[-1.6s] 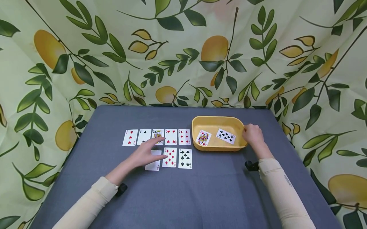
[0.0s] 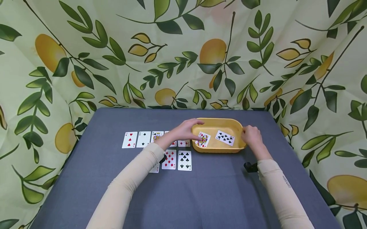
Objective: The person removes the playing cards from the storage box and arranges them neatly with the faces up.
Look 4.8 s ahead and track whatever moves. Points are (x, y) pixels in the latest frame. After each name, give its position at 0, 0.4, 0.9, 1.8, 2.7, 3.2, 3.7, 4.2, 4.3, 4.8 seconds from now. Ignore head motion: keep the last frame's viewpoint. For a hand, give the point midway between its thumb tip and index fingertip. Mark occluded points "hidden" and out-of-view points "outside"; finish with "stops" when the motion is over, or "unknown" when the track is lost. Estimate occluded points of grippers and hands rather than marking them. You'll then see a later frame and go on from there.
queen of diamonds card: (203, 140) (203, 140) (204, 140) (204, 140) (204, 140) (205, 140) (206, 139) (207, 133) (206, 131) (186, 127)
left hand: (205, 132) (208, 136) (207, 141) (204, 143) (205, 142) (205, 142) (206, 142) (208, 135) (207, 133) (186, 129)

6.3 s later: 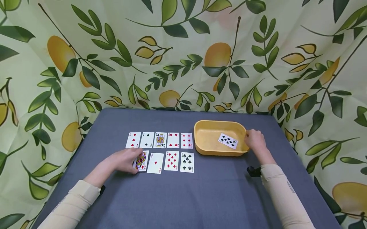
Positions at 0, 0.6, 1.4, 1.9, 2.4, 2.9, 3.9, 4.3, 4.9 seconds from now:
left hand: (138, 166) (138, 167) (146, 156) (161, 140) (183, 135) (204, 132) (233, 132) (235, 138) (230, 140)

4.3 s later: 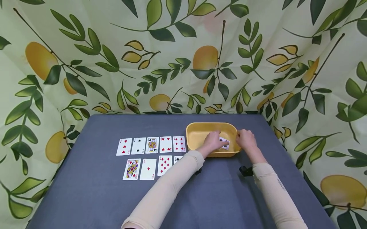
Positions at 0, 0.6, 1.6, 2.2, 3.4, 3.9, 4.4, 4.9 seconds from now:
ten of clubs card: (222, 142) (219, 142) (213, 142) (211, 140) (211, 141) (210, 141) (204, 137) (183, 136)
left hand: (227, 139) (222, 141) (212, 143) (214, 142) (213, 142) (212, 143) (206, 140) (186, 137)

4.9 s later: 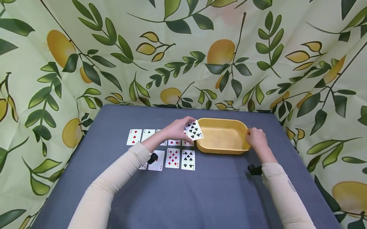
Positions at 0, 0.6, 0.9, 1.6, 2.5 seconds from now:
ten of clubs card: (193, 130) (154, 138) (140, 144) (125, 157) (125, 158)
left hand: (196, 132) (155, 139) (140, 146) (125, 159) (125, 161)

